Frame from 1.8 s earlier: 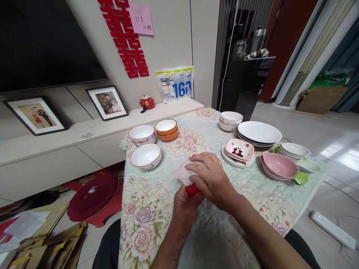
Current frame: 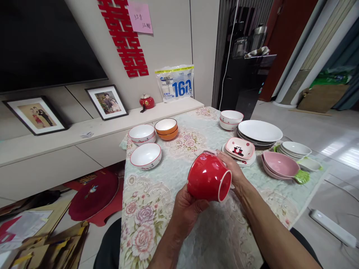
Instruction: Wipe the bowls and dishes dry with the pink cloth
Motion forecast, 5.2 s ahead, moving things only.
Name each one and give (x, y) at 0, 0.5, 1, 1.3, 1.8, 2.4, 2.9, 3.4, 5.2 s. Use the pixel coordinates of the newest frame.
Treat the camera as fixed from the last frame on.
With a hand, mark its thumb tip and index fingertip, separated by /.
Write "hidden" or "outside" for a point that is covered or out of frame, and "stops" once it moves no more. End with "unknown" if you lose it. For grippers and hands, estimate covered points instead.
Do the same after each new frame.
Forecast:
red bowl with white interior: (209, 177) (204, 187) (207, 182) (200, 178) (195, 182) (202, 176) (206, 185) (214, 187) (191, 185)
pink cloth: (219, 159) (196, 172) (204, 160) (189, 177) (188, 163) (203, 154) (197, 167) (228, 168) (182, 177)
left hand: (211, 204)/(208, 184) (212, 197)/(208, 191) (212, 197)/(208, 192) (210, 194)/(208, 196) (203, 189)/(198, 183) (207, 193)/(203, 189) (212, 198)/(208, 192) (211, 204)/(208, 186) (204, 191)/(198, 192)
right hand: (215, 151)/(213, 157) (202, 172)/(195, 171) (207, 157)/(205, 158) (190, 185)/(192, 188) (200, 168)/(190, 162) (211, 159)/(201, 153) (205, 166)/(195, 163) (217, 154)/(216, 161) (189, 181)/(177, 169)

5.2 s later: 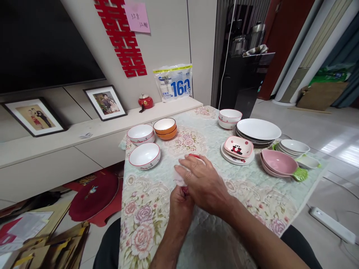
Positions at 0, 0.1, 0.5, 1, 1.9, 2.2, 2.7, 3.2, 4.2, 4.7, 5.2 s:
red bowl with white interior: (190, 184) (190, 186) (209, 181) (209, 175) (193, 189) (202, 180) (205, 178) (207, 181) (211, 187) (193, 192) (212, 189)
pink cloth: (181, 176) (185, 171) (231, 189) (230, 199) (184, 179) (194, 158) (197, 155) (187, 183) (207, 165) (183, 178) (216, 169)
left hand: (202, 189)/(197, 191) (204, 190)/(198, 188) (210, 204)/(208, 188) (211, 203)/(207, 185) (205, 188)/(203, 193) (209, 193)/(206, 186) (210, 194)/(208, 187) (209, 197)/(207, 198) (217, 207)/(209, 197) (209, 191)/(200, 197) (218, 207)/(206, 200)
right hand: (187, 180)/(175, 168) (192, 172)/(181, 160) (213, 153)/(208, 156) (215, 150)/(211, 158) (189, 176)/(179, 168) (203, 160)/(196, 153) (205, 155)/(198, 150) (190, 182)/(185, 183) (210, 153)/(203, 156) (185, 178)/(180, 173) (208, 157)/(203, 161)

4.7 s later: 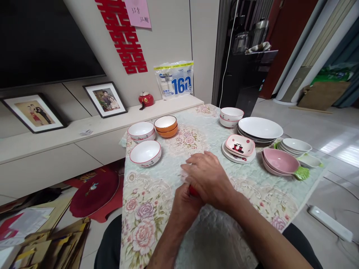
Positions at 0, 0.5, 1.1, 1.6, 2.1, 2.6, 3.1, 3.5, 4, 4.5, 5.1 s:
red bowl with white interior: (195, 189) (214, 187) (201, 176) (201, 173) (202, 173) (199, 171) (195, 171) (191, 167) stops
pink cloth: (185, 176) (218, 167) (208, 167) (227, 158) (196, 169) (193, 168) (187, 173) (185, 172) (189, 170) (188, 173) (187, 169)
left hand: (211, 188)/(202, 194) (219, 204)/(208, 197) (184, 171)/(205, 173) (195, 177)/(187, 162) (190, 172)/(187, 160) (194, 176)/(183, 159) (183, 173)/(177, 159) (185, 173)/(175, 161) (182, 171)/(175, 161) stops
right hand: (187, 175)/(181, 170) (210, 155)/(205, 158) (209, 159)/(204, 161) (237, 142)/(226, 133) (207, 164)/(199, 160) (197, 179)/(188, 173) (193, 198)/(185, 190) (190, 189)/(184, 190) (195, 184)/(186, 186) stops

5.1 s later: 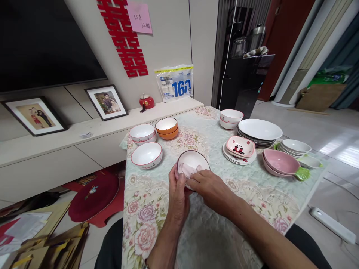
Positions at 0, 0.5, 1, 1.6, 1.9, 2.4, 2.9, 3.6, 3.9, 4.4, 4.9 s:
red bowl with white interior: (192, 170) (193, 170) (194, 171) (193, 171) (193, 168) (194, 168) (194, 169) (193, 170) (192, 168) (198, 173) (203, 180)
pink cloth: (189, 171) (186, 171) (185, 173) (187, 171) (185, 169) (185, 170) (185, 171) (183, 170) (185, 170) (191, 177) (196, 169)
left hand: (182, 172)/(178, 163) (180, 172)/(180, 163) (180, 172)/(179, 163) (180, 172)/(179, 163) (184, 174)/(177, 162) (185, 174)/(177, 162) (182, 173)/(179, 163) (181, 172)/(179, 162) (183, 173)/(179, 162) (182, 172)/(184, 162) (191, 177)/(193, 164)
right hand: (199, 187)/(188, 189) (200, 189)/(188, 189) (199, 191)/(185, 190) (199, 189)/(187, 190) (191, 189)/(183, 187) (192, 188)/(183, 185) (194, 189)/(185, 188) (196, 193)/(184, 191) (196, 188)/(188, 188) (199, 197)/(190, 197) (202, 178)/(198, 179)

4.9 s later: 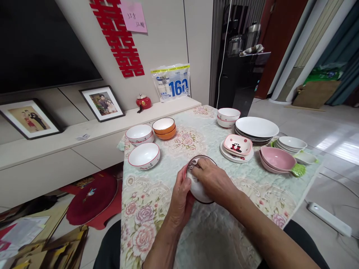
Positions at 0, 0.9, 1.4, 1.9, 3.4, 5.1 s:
red bowl with white interior: (201, 179) (201, 179) (205, 186) (203, 178) (191, 181) (177, 167)
pink cloth: (194, 168) (201, 178) (201, 166) (211, 165) (199, 160) (196, 200)
left hand: (189, 176)/(190, 164) (190, 179)/(189, 165) (201, 190)/(194, 168) (204, 192)/(188, 164) (189, 182)/(176, 165) (165, 169)/(170, 160)
right hand: (200, 177)/(196, 178) (205, 180)/(196, 172) (202, 165)/(192, 158) (207, 162)/(204, 158) (199, 165)/(193, 162) (201, 199)/(201, 194)

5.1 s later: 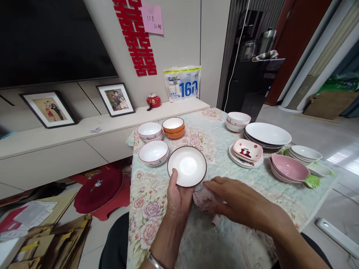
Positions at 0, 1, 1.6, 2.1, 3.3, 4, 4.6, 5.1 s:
red bowl with white interior: (187, 167) (214, 137) (223, 133) stops
pink cloth: (205, 200) (206, 197) (206, 197) (206, 197) (206, 197) (201, 192) (202, 168) (202, 177)
white bowl with thin red rim: (154, 153) (154, 153) (154, 153) (154, 153) (192, 162) (187, 164) (201, 173) (204, 173)
left hand: (175, 167)/(179, 159) (197, 172)/(194, 168) (199, 174)/(198, 171) unknown
right hand: (210, 200)/(211, 195) (220, 149)/(216, 151) (222, 140)/(224, 138) (176, 158)/(169, 151) (201, 173)/(200, 179) (211, 201)/(203, 206) (207, 171)/(199, 165) (201, 183)/(193, 180)

